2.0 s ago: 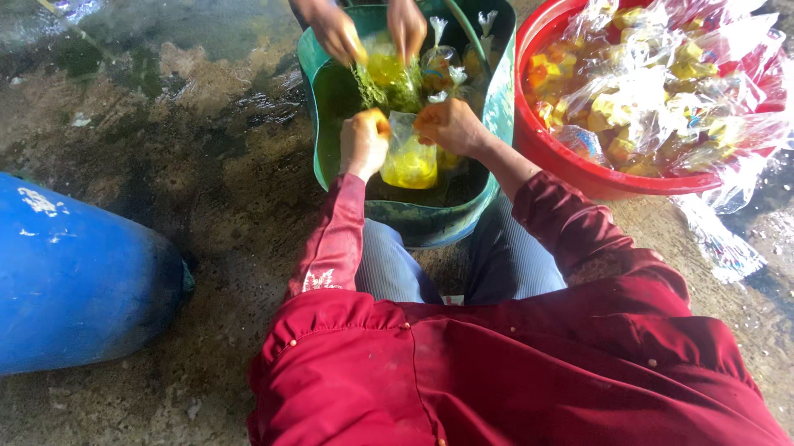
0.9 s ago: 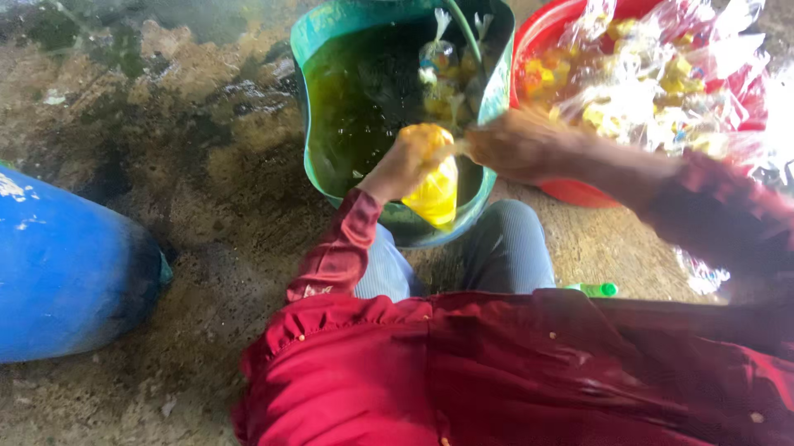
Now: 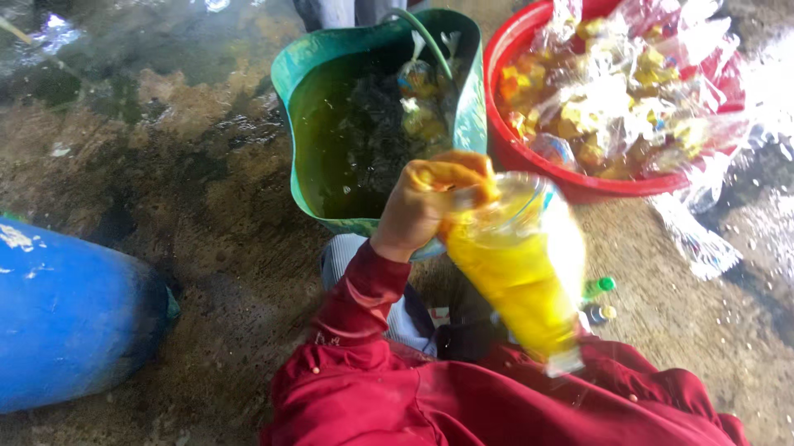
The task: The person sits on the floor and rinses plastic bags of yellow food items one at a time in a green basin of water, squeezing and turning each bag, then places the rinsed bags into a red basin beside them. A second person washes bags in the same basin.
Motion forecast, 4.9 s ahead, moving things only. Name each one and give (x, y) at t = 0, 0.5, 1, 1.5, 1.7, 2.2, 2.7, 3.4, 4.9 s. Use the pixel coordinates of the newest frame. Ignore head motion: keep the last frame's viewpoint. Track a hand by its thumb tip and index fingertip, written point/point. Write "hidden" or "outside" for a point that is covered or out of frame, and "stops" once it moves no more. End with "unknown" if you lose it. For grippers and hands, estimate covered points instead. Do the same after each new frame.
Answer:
clear plastic bag of yellow food pieces: (521, 273) (430, 195) (411, 192) (423, 208) (419, 203) (421, 200) (417, 198) (419, 203) (418, 194)
left hand: (483, 199)/(487, 194) (424, 133)/(422, 134) (406, 153)/(402, 152) (417, 179)/(412, 179) (412, 177)/(410, 175) (421, 171)/(416, 162) (404, 176)/(409, 161) (407, 177)/(405, 164) (447, 205)/(447, 193)
right hand: (472, 203)/(454, 205) (460, 156)/(440, 141) (402, 170)/(408, 164) (409, 188)/(411, 179) (408, 185)/(407, 176) (411, 178)/(418, 178) (409, 178)/(416, 173) (411, 169)/(418, 199) (712, 206)/(708, 206)

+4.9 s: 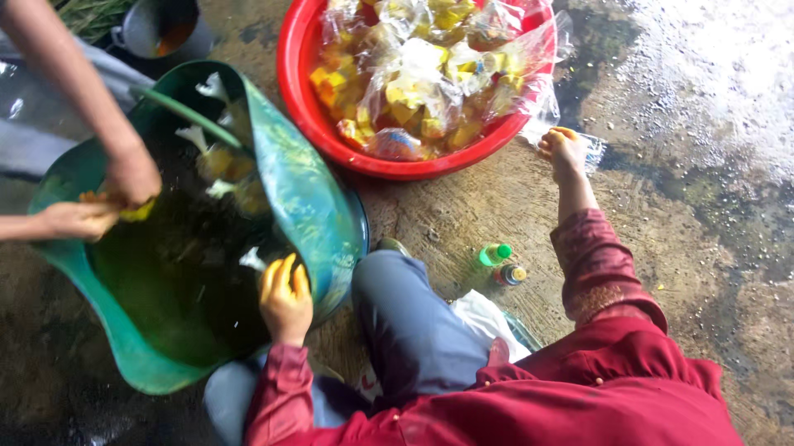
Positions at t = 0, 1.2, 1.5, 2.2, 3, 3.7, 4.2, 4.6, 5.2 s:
clear plastic bag of yellow food pieces: hidden hidden (463, 124) (449, 131) (454, 121) (422, 143) (366, 200) (363, 203) (448, 179)
left hand: (299, 269)/(291, 257) (302, 286)/(301, 280) (303, 294)/(302, 294) (307, 291)/(308, 293) (305, 271)/(302, 262) (431, 167)/(457, 156) (323, 210)/(337, 179) (302, 213)/(341, 181) (373, 195)/(384, 173)
right hand: (548, 122)/(545, 123) (482, 111)/(452, 99) (438, 148)/(438, 132) (438, 149)/(437, 130) (483, 84)/(480, 86) (463, 44)/(456, 47) (511, 144)/(503, 139) (456, 175)/(452, 171) (487, 157)/(452, 147)

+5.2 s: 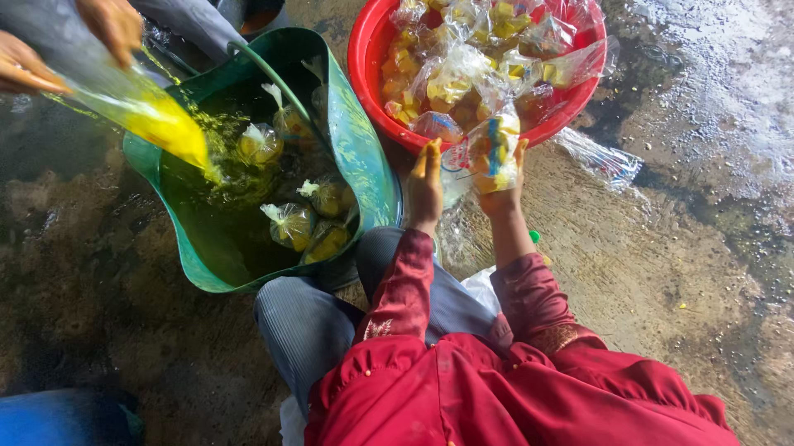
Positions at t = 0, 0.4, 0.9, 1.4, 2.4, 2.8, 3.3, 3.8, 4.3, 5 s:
clear plastic bag of yellow food pieces: (491, 151) (505, 136) (421, 141) (301, 185) (334, 230) (318, 219) (291, 206) (303, 217) (310, 224) (382, 283)
left hand: (427, 149)/(436, 140) (422, 150)/(429, 157) (261, 89)/(269, 88) (315, 201)/(320, 193) (327, 234)/(324, 232) (286, 211)/(290, 208) (256, 194)/(198, 169) (298, 177)/(296, 166) (309, 197)/(304, 193) (322, 219)/(321, 213)
right hand: (529, 138)/(499, 125) (545, 114)/(510, 116) (473, 96)/(424, 104) (327, 181)/(324, 176) (344, 214)/(339, 214) (325, 186)/(316, 186) (257, 181)/(256, 166) (265, 182)/(249, 169) (344, 152)/(361, 176) (348, 212)/(336, 207)

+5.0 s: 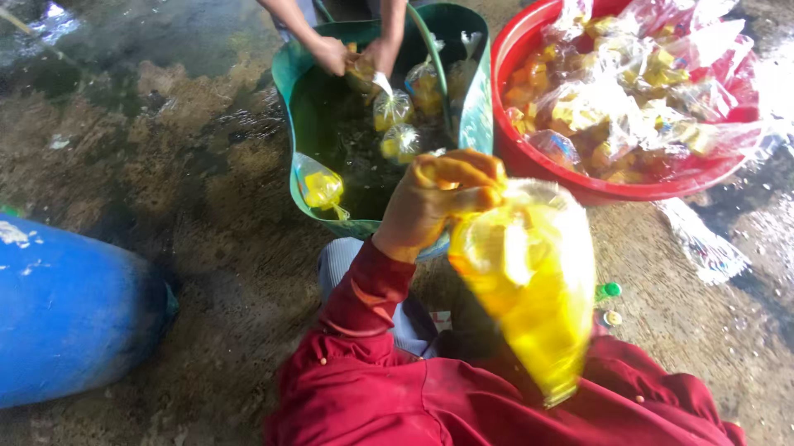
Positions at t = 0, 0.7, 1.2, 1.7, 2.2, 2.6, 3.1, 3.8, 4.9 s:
clear plastic bag of yellow food pieces: (527, 279) (415, 190) (424, 209) (426, 208) (426, 208) (424, 208) (416, 203) (426, 203) (401, 205)
left hand: (493, 199)/(492, 193) (417, 153)/(408, 152) (418, 175)/(412, 175) (418, 188)/(412, 182) (422, 178)/(415, 166) (415, 179)/(416, 161) (398, 177)/(401, 167) (419, 184)/(427, 181) (400, 180)/(396, 179)
right hand: (480, 202)/(469, 193) (426, 167)/(425, 159) (415, 191)/(421, 191) (416, 191)/(405, 183) (418, 185)/(422, 182) (418, 178)/(423, 176) (411, 192)/(413, 187) (415, 186)/(421, 192) (682, 154)/(670, 172)

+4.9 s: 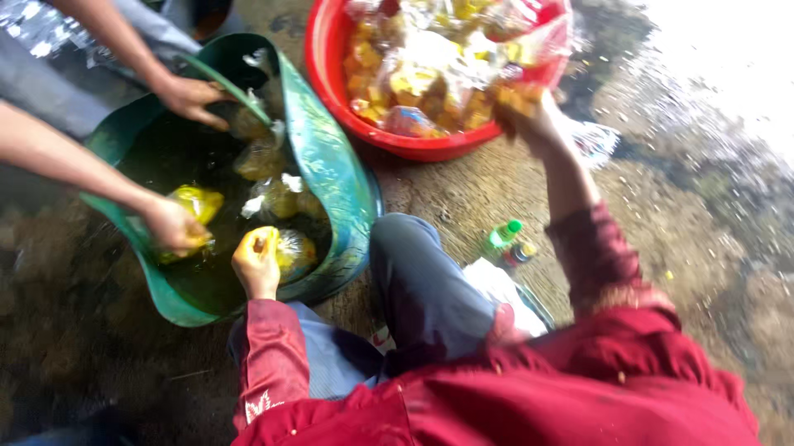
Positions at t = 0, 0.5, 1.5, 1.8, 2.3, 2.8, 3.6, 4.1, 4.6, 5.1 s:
clear plastic bag of yellow food pieces: (290, 254) (297, 241) (274, 237) stops
clear plastic bag of yellow food pieces: hidden hidden (482, 76) (482, 76) (478, 95) (476, 100) (467, 86) (377, 116) (357, 174) (378, 164)
left hand: (276, 230)/(273, 231) (265, 221)/(271, 221) (333, 232)/(333, 224) (334, 248)/(334, 238) (340, 268)/(340, 256) (338, 245)/(338, 234) (343, 216)/(343, 207) (379, 134)/(402, 115) (321, 178)/(336, 154) (341, 160)/(358, 144)
right hand: (497, 94)/(497, 114) (281, 239)/(281, 231) (496, 90)/(490, 83) (505, 60)/(486, 63) (452, 129)/(466, 111) (498, 92)/(511, 88) (476, 28)/(474, 28) (431, 9)/outside (468, 125)/(462, 123) (446, 152)/(449, 144)

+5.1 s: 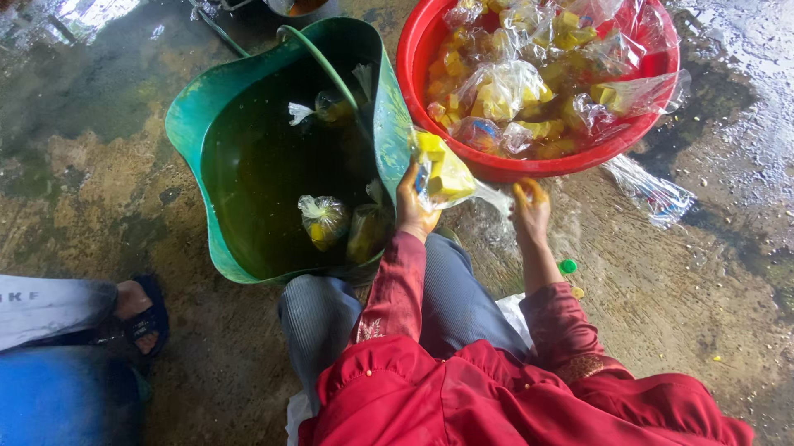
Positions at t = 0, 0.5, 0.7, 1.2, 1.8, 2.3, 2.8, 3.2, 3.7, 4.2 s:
clear plastic bag of yellow food pieces: (444, 173) (507, 151) (520, 144) (450, 130) (354, 213) (369, 228) (359, 217) (346, 209) (359, 244) (356, 220)
left hand: (412, 162)/(431, 150) (458, 145)/(457, 130) (442, 153)/(438, 143) (346, 106)/(347, 114) (357, 208)/(347, 209) (360, 240)/(358, 241) (336, 212)/(335, 215) (317, 192)/(312, 184) (356, 218)/(347, 192) (347, 195)/(344, 180)
right hand: (515, 178)/(519, 171) (525, 142)/(501, 136) (529, 147)/(516, 132) (502, 99)/(456, 100) (372, 192)/(361, 190) (385, 208)/(381, 203) (376, 195)/(363, 187) (348, 197)/(343, 184) (315, 224)/(321, 217) (360, 187)/(363, 182)

